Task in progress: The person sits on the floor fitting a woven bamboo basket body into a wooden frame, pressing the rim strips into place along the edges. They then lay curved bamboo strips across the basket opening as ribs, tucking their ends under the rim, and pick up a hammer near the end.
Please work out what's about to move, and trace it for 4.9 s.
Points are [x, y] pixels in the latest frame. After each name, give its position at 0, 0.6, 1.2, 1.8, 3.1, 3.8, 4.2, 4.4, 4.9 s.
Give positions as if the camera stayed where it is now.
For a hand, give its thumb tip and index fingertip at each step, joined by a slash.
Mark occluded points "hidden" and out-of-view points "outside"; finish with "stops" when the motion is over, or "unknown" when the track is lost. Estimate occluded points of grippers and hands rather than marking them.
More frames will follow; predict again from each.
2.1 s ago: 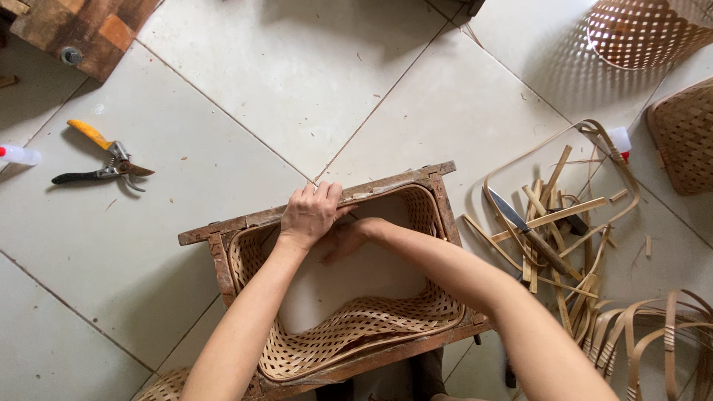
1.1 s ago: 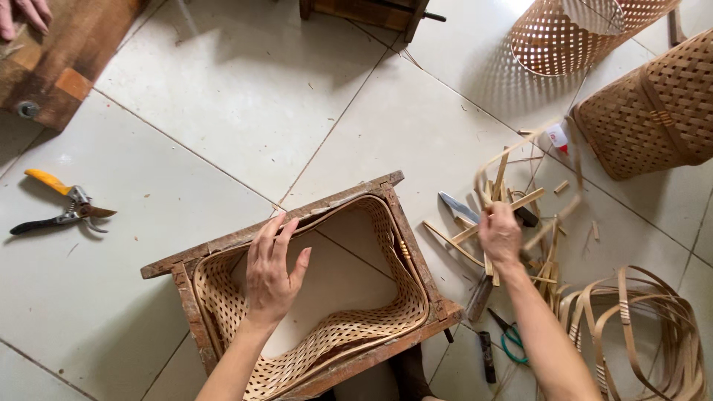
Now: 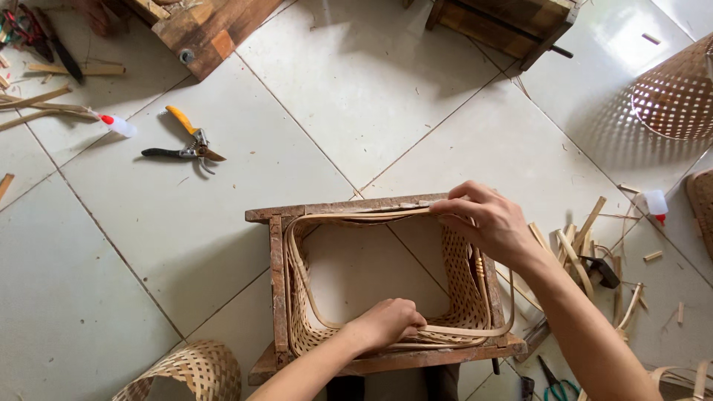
pale rectangular bamboo hoop: [399, 273] [390, 275] [386, 277] [388, 275] [398, 268] [396, 285] [392, 290] [389, 281] [387, 277]
left hand: [416, 333]/[422, 327] [404, 328]/[404, 322] [405, 307]/[410, 298] [475, 299]/[476, 260] [367, 249]/[363, 238] [344, 252]/[348, 242] [349, 287]/[343, 282] [360, 273]/[351, 271] [361, 241]/[357, 241]
right hand: [444, 219]/[435, 210] [415, 216]/[421, 213] [451, 242]/[456, 236] [477, 254]/[456, 222] [469, 237]/[454, 217] [475, 265]/[457, 243] [457, 253]/[449, 243] [457, 235]/[448, 229] [476, 276]/[464, 254]

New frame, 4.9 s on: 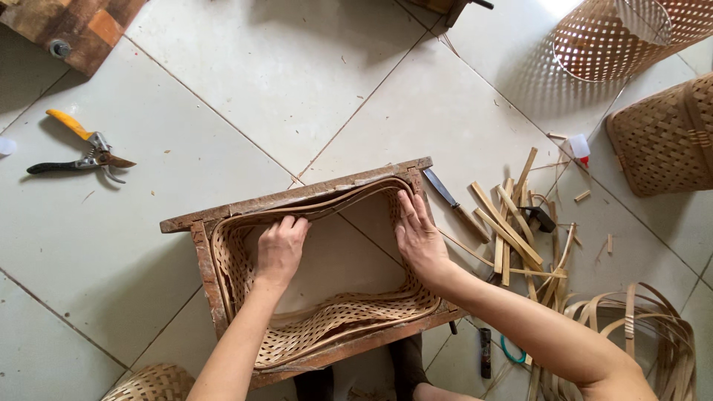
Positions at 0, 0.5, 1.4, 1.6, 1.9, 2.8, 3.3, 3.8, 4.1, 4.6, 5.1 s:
left hand: [305, 223]/[301, 224] [297, 226]/[299, 233] [280, 312]/[274, 306] [283, 307]/[278, 307] [295, 319]/[311, 316] [284, 264]/[255, 238] [289, 253]/[256, 234] [342, 347]/[340, 329] [334, 350]/[335, 334] [330, 347]/[330, 332] [333, 343]/[333, 329]
right hand: [422, 239]/[409, 219] [404, 256]/[391, 228] [345, 287]/[332, 284] [345, 277]/[332, 270] [353, 300]/[335, 301] [313, 205]/[308, 212] [318, 210]/[315, 216] [349, 319]/[348, 315] [359, 347]/[344, 331] stops

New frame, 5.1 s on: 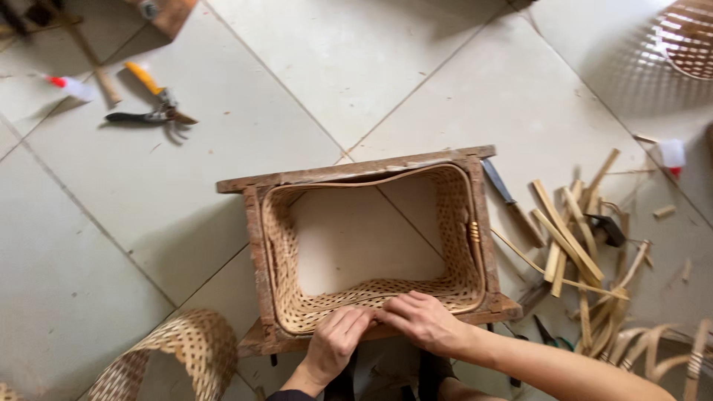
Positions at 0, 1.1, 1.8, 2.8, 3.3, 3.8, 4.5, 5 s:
knife with wooden handle: [511, 203] [508, 203] [378, 333] [361, 353] [356, 358] [300, 253] [237, 299] [428, 164]
left hand: [365, 325]/[366, 311] [274, 352]/[279, 321] [300, 336]/[304, 309] [306, 331]/[312, 308] [304, 334]/[304, 300] [304, 304]/[272, 275] [301, 301]/[279, 284] [307, 290]/[266, 260]
right hand: [394, 332]/[379, 313] [500, 203]/[501, 186] [356, 331]/[350, 303] [324, 342]/[326, 307] [341, 349]/[326, 311] [295, 283]/[305, 273] [276, 278]/[276, 279] [366, 174]/[358, 159]

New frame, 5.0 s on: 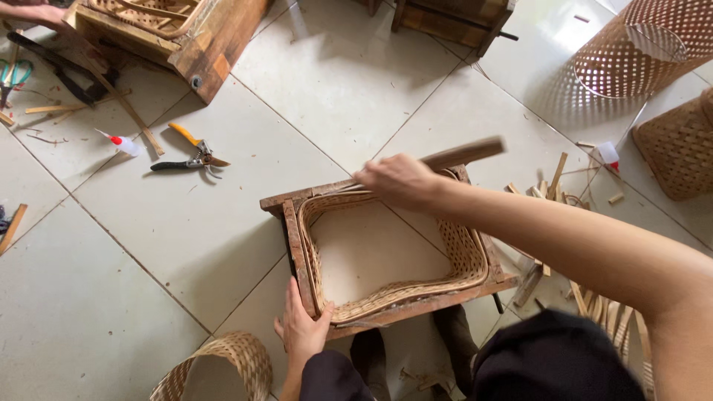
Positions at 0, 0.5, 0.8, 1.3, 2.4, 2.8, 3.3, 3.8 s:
knife with wooden handle: [423, 166] [316, 179] [290, 183] [257, 197] [502, 169] [511, 209] [485, 325] [490, 332]
left hand: [330, 300]/[290, 278] [300, 227]/[276, 212] [301, 230]/[276, 214] [300, 232]/[281, 224] [362, 211]/[360, 204] [383, 211]/[363, 186] [364, 212]/[351, 195] [379, 257]/[383, 230]
right hand: [375, 185]/[366, 175] [305, 207]/[302, 204] [293, 212]/[302, 208] [284, 215]/[289, 209] [453, 181]/[454, 179] [488, 195]/[487, 203] [481, 288]/[482, 287] [678, 381]/[684, 382]

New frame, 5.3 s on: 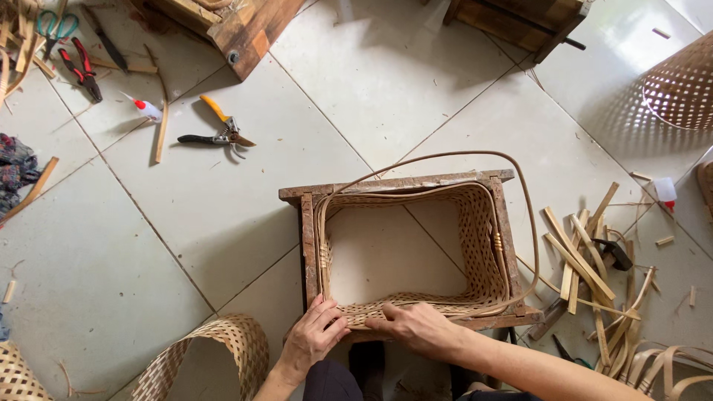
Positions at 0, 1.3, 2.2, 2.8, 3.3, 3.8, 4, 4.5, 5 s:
bamboo rim hoop with wrapped joint: [427, 237] [407, 250] [398, 252] [401, 254] [398, 255] [401, 254] stops
left hand: [346, 328]/[344, 320] [354, 353]/[339, 331] [352, 364]/[337, 341] [357, 359]/[337, 336] [353, 355]/[334, 331] [356, 348]/[335, 328] stops
right hand: [397, 330]/[369, 318] [384, 320]/[378, 315] [496, 204]/[495, 209] [492, 239]/[505, 230] [499, 328]/[488, 306] [470, 332]/[466, 310] [423, 322]/[419, 314] [412, 324]/[408, 316] [409, 326]/[406, 316]

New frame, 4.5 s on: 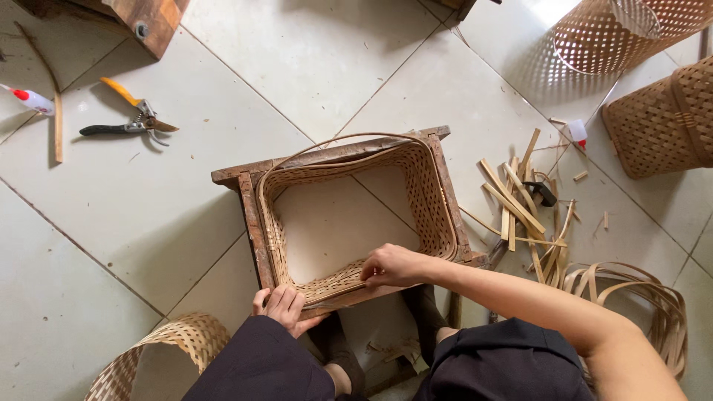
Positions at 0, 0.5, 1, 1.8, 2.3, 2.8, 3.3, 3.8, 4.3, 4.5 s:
left hand: [320, 316]/[299, 296] [320, 315]/[300, 299] [318, 316]/[300, 294] [323, 307]/[303, 284] [322, 318]/[306, 296] [303, 290]/[290, 285] [266, 214]/[249, 214] [308, 191]/[309, 180] [354, 182]/[361, 168] [356, 183]/[364, 170]
right hand: [371, 284]/[367, 278] [368, 286]/[365, 278] [451, 270]/[440, 254] [438, 264]/[446, 245] [396, 189]/[387, 172] [352, 167]/[347, 161] [360, 195]/[359, 190] [355, 185]/[350, 179] [437, 196]/[456, 181] [448, 209]/[459, 195]

